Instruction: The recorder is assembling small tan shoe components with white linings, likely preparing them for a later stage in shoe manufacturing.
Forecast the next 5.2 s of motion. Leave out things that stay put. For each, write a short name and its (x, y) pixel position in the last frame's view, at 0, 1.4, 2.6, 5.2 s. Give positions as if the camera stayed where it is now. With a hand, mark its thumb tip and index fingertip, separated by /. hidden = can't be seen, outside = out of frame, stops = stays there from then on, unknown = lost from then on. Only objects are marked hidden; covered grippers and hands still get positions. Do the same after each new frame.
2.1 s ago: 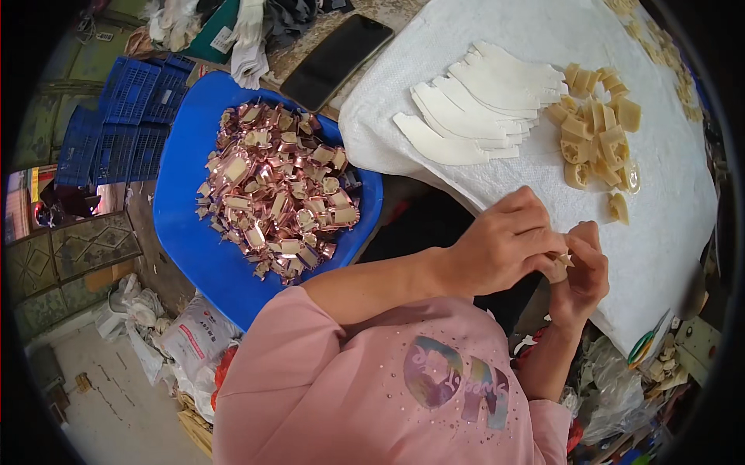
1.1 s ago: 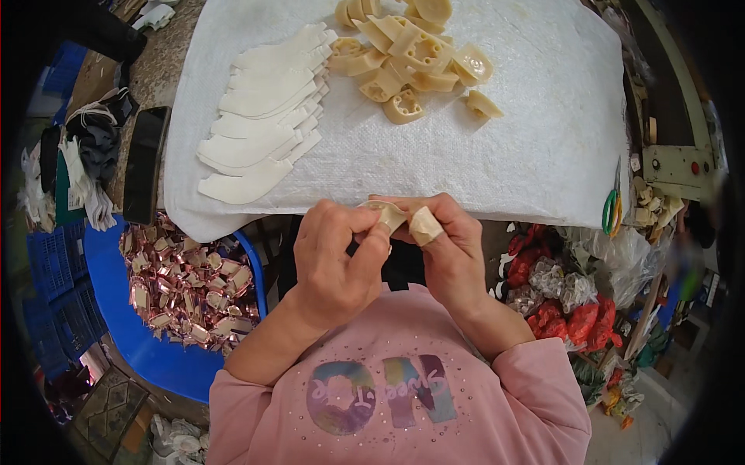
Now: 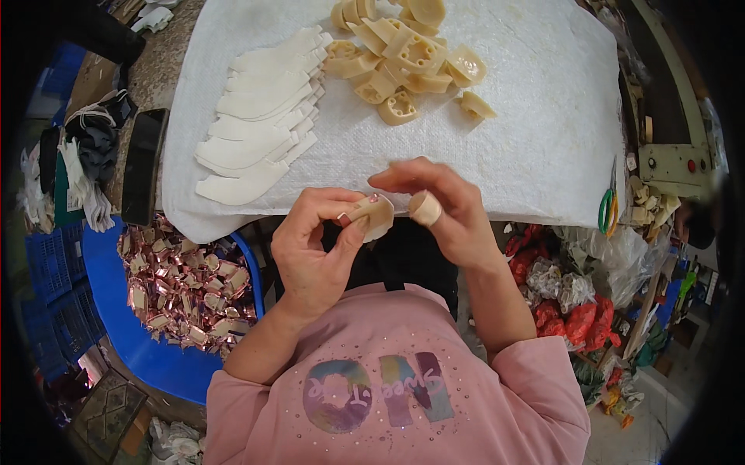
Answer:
tan plastic heel with rose-gold wrap: (371, 216) (375, 221) (381, 210) (312, 209)
left hand: (369, 223)/(360, 213) (369, 218)/(378, 176) (377, 219)/(367, 159) (323, 216)/(294, 191)
right hand: (404, 198)/(390, 169) (375, 239)/(379, 191) (393, 201)/(366, 183) (380, 176)/(360, 154)

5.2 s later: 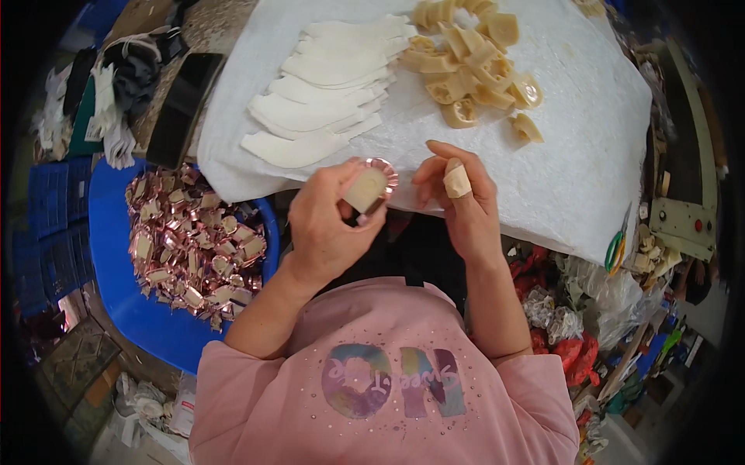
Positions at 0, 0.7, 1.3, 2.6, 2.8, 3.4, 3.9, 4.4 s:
tan plastic heel block: (526, 128) (526, 128) (526, 128) (499, 195) (459, 195) (442, 201) (428, 192) (436, 191)
curved white strip with rose-gold face: (291, 151) (284, 147) (406, 126) (400, 164) (408, 163) (400, 177) (412, 185) (430, 194)
left hand: (374, 198)/(357, 166) (232, 189)/(218, 168) (343, 173)/(341, 139) (385, 161)/(408, 148) (403, 168)/(433, 152) (395, 191)/(414, 183) (399, 185)/(404, 179) (415, 204)/(426, 183)
right hand: (440, 173)/(424, 147) (320, 168)/(313, 157) (430, 152)/(432, 135) (488, 202)/(511, 179) (457, 203)/(490, 192) (446, 197)/(472, 185) (448, 216)/(449, 199) (454, 208)/(452, 193)

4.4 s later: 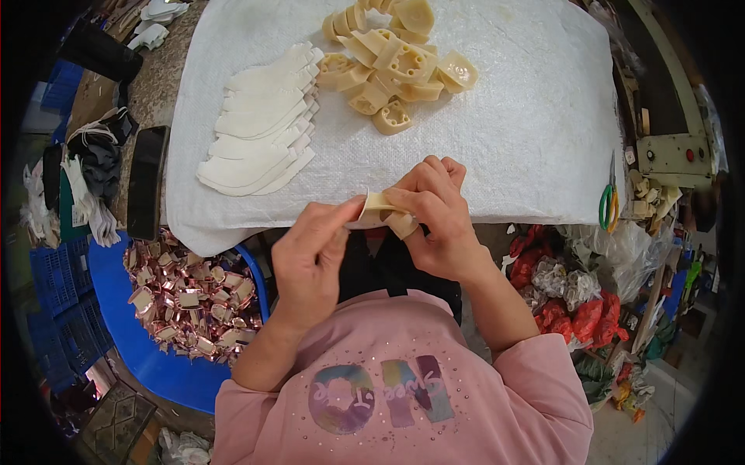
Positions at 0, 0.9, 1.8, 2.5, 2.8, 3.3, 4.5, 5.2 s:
tan plastic heel block: (376, 207) (376, 235) (380, 241) (382, 227) (387, 245) (383, 228) (393, 222) (395, 250)
curved white strip with rose-gold face: (365, 214) (370, 229) (398, 216) (393, 228) (397, 236) (392, 231) (372, 234) (392, 267)
left hand: (355, 227)/(360, 203) (374, 224)/(363, 230) (369, 250)/(364, 249) (373, 236)/(369, 234) (379, 252)/(375, 259) (374, 236)/(367, 221) (358, 228)/(371, 181) (369, 242)/(365, 177)
right hand: (403, 217)/(389, 205) (398, 248)/(377, 241) (423, 215)/(404, 207) (424, 200)/(395, 201) (395, 257)/(378, 210) (402, 228)/(387, 194) (394, 243)/(401, 174) (377, 215)/(367, 227)

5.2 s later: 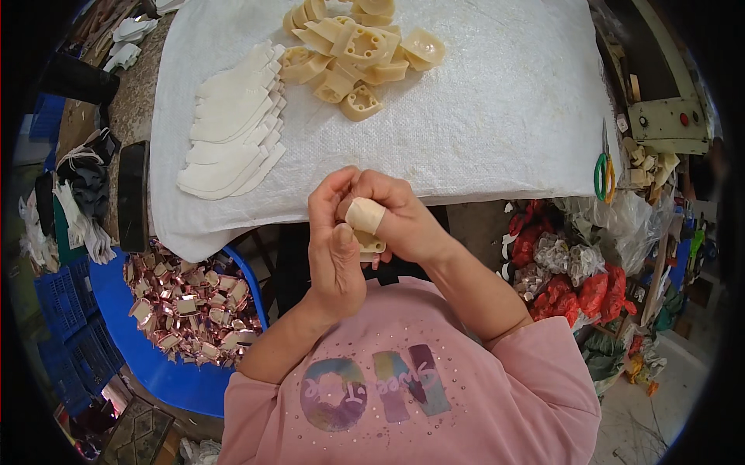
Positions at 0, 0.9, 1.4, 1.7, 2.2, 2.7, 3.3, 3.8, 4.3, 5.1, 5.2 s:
tan plastic heel block: (368, 238) (350, 203) (355, 220) (361, 218) (352, 203) (361, 218) (364, 221) (359, 215) (349, 209) (140, 339) (133, 340)
curved white strip with rose-gold face: (368, 256) (333, 209) (340, 216) (342, 213) (349, 196) (348, 236) (376, 236) (368, 238) (352, 205) (140, 339) (133, 340)
left hand: (334, 232)/(333, 167) (255, 198)/(332, 141) (357, 229)/(345, 167) (358, 228)/(353, 175) (386, 271)/(329, 157) (363, 226)/(349, 187) (382, 224)/(350, 200) (374, 212)/(343, 199) (370, 238)/(357, 220) (134, 328)/(120, 326) (128, 328)/(111, 326)
right hand: (348, 205)/(341, 218) (381, 185)/(339, 174) (357, 196)/(347, 193) (361, 198)/(357, 197) (347, 213)/(364, 194) (369, 182)/(365, 195) (372, 194)/(358, 201) (371, 191)/(353, 181) (366, 212)/(349, 194) (275, 158)/(270, 140) (275, 151)/(270, 135)

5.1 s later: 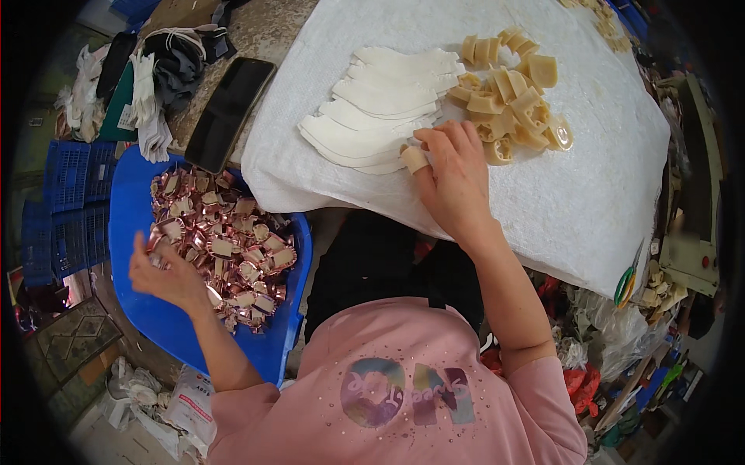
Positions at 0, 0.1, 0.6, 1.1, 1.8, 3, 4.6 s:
tan plastic heel block: (499, 151) (499, 151) (499, 151) (499, 151) (499, 151) (494, 241) (473, 234)
curved white strip with rose-gold face: (352, 142) (352, 142) (354, 143) (406, 83) (438, 185) (451, 205) (456, 230)
left hand: (155, 242)/(140, 233) (150, 240)/(131, 228) (361, 180)/(374, 163) (357, 187)/(371, 168) (433, 175)/(453, 168) (453, 205)/(478, 197) (457, 234)/(462, 217)
right hand: (413, 157)/(416, 138) (412, 150)/(416, 134) (394, 154)/(399, 146) (490, 119)/(479, 101) (485, 161)/(507, 146) (484, 240)/(514, 236) (470, 247)/(475, 237)

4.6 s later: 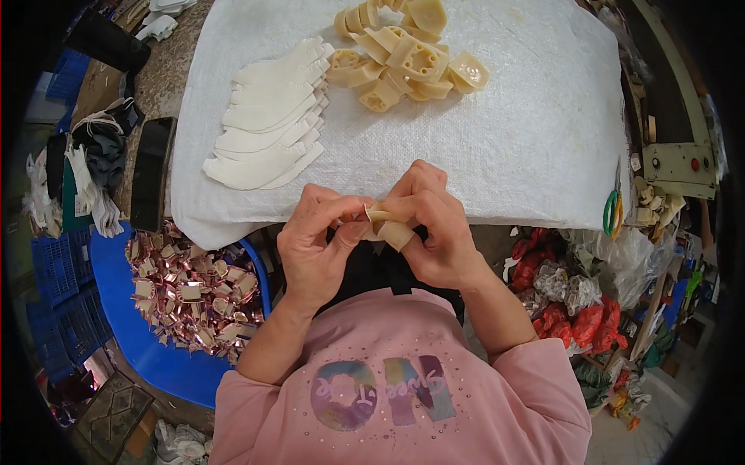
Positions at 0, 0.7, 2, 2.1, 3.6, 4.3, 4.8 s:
tan plastic heel block: (378, 217) (332, 198) (379, 240) (378, 238) (406, 204) (400, 246) (382, 225)
curved white strip with rose-gold face: (367, 216) (353, 174) (389, 243) (388, 241) (384, 224) (384, 215) (381, 211)
left hand: (366, 222)/(367, 202) (338, 215)/(331, 214) (376, 245)/(369, 254) (374, 244)/(368, 253) (380, 260)/(386, 204) (379, 244)/(388, 175) (361, 210)/(382, 175)
right hand: (395, 228)/(386, 219) (387, 230)/(384, 215) (388, 237)/(374, 208) (387, 232)/(373, 207) (404, 229)/(412, 169) (386, 211)/(376, 215) (392, 225)/(368, 198)

